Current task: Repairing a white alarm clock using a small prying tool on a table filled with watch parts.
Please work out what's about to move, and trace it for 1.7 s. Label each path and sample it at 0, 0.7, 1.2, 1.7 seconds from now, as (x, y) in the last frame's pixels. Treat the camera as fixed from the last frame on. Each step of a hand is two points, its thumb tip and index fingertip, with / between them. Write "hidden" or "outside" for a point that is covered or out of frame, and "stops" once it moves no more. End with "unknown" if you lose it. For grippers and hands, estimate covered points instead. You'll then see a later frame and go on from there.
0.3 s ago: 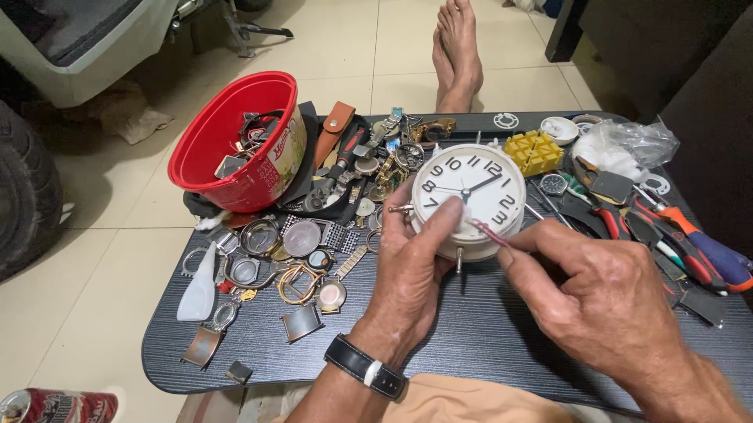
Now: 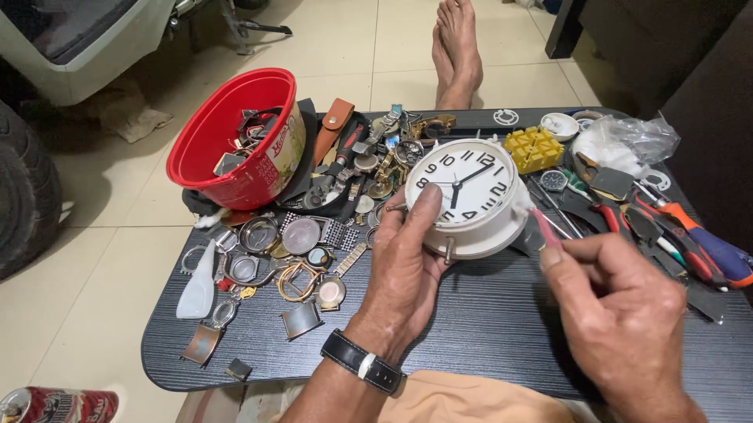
pink tool with white tip: (541, 226) (540, 191) (544, 225) (547, 203)
right hand: (553, 260)/(557, 261) (552, 224)/(557, 230) (552, 255)/(557, 258) (565, 237)/(565, 244)

